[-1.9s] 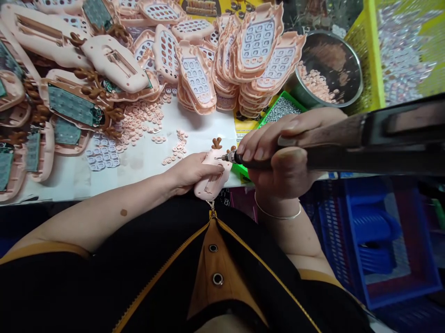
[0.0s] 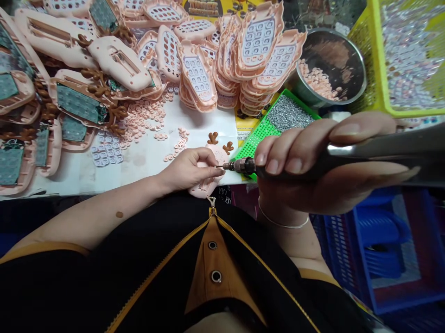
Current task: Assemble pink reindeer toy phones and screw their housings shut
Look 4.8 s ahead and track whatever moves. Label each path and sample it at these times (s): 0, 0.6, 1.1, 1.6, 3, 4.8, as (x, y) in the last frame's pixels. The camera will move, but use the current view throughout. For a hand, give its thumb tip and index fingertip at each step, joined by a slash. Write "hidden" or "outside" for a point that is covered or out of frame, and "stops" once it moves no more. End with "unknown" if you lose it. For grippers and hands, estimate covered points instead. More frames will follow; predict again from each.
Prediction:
electric screwdriver: (348, 159) (344, 163) (338, 157) (330, 166) (394, 123) hidden
pink reindeer toy phone: (209, 171) (211, 167) (212, 170) (212, 172) (218, 156) (219, 157)
left hand: (229, 172)/(213, 169) (231, 174)/(215, 170) (222, 171)/(213, 131) (224, 170)/(224, 137) (226, 149)/(228, 141) (228, 153)/(227, 142)

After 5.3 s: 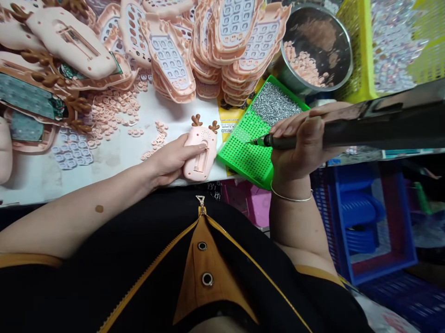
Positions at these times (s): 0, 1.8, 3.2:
electric screwdriver: (351, 128) (267, 213) hidden
pink reindeer toy phone: (200, 153) (200, 156) (122, 216)
left hand: (209, 149)/(209, 136) (209, 149)/(208, 143) (116, 253)/(140, 203)
right hand: (308, 116)/(311, 118) (194, 214)/(219, 197) (189, 273)/(182, 230)

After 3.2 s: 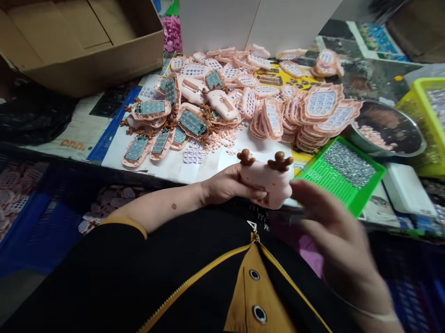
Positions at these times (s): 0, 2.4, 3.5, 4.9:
pink reindeer phone housing with circuit board: (138, 150) hidden (221, 135) hidden
pink front shell with keypad: (273, 117) (273, 117) (252, 127) (247, 148)
right hand: (317, 237)/(312, 203) (264, 145)/(261, 154) (259, 145)/(255, 147) (235, 164)/(232, 148)

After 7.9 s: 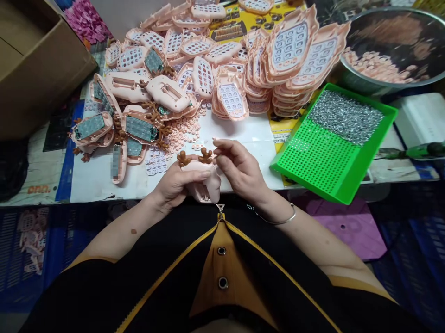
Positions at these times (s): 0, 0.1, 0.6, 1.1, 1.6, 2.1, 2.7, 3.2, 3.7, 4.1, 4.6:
pink reindeer phone housing with circuit board: (202, 179) (199, 178) (200, 180) (201, 171) (200, 166) (208, 163) (213, 171) (218, 171) (216, 172) (219, 171) (215, 172)
pink front shell with keypad: (200, 167) (199, 170) (201, 171) (201, 164) (203, 161) (206, 152) (214, 166) (217, 167) (215, 168) (219, 168) (213, 167)
left hand: (211, 173)/(208, 162) (208, 170)/(207, 156) (211, 172)/(211, 150) (209, 169)/(208, 156) (193, 165)/(199, 149) (205, 158)/(209, 143) (221, 176)/(218, 170) (228, 180)/(231, 165) (223, 180)/(223, 163) (217, 178)/(220, 170) (204, 179)/(206, 169)
right hand: (212, 162)/(207, 156) (206, 175)/(205, 165) (205, 178)/(200, 172) (211, 171)/(203, 164) (204, 182)/(198, 159) (210, 176)/(206, 155) (222, 168)/(220, 145) (225, 166)/(224, 163) (222, 169)/(222, 164) (218, 174)/(226, 166) (220, 170)/(228, 164)

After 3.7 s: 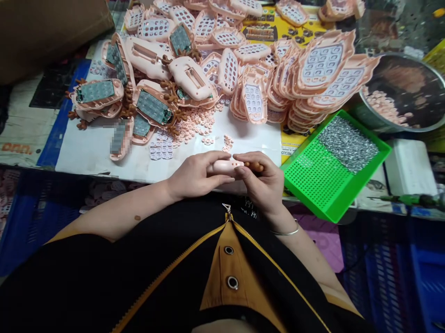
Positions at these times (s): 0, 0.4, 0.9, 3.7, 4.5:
electric screwdriver: (424, 201) (424, 201) (424, 201) outside outside
pink reindeer phone housing with circuit board: (227, 168) (229, 168) (223, 168) (267, 161) (265, 164)
left hand: (232, 177)/(234, 161) (225, 174)/(229, 167) (211, 173)/(213, 164) (278, 157)/(277, 150) (280, 161)/(281, 154)
right hand: (236, 166)/(235, 162) (229, 170)/(236, 164) (232, 167)/(238, 163) outside/(411, 170) (389, 140)/(378, 142)

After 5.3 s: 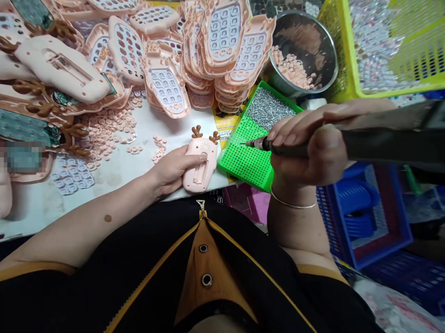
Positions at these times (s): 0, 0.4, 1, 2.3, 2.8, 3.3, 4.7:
electric screwdriver: (351, 139) (352, 126) (350, 145) (346, 153) (355, 123) hidden (329, 216)
left hand: (210, 159)/(211, 150) (211, 159)/(212, 149) (212, 162)/(212, 154) (213, 162)/(212, 155) (211, 151)/(210, 141) stops
right hand: (317, 133)/(316, 127) (282, 124)/(280, 115) (348, 134)/(328, 133) (278, 158)/(270, 138) (280, 121)/(282, 115) unknown

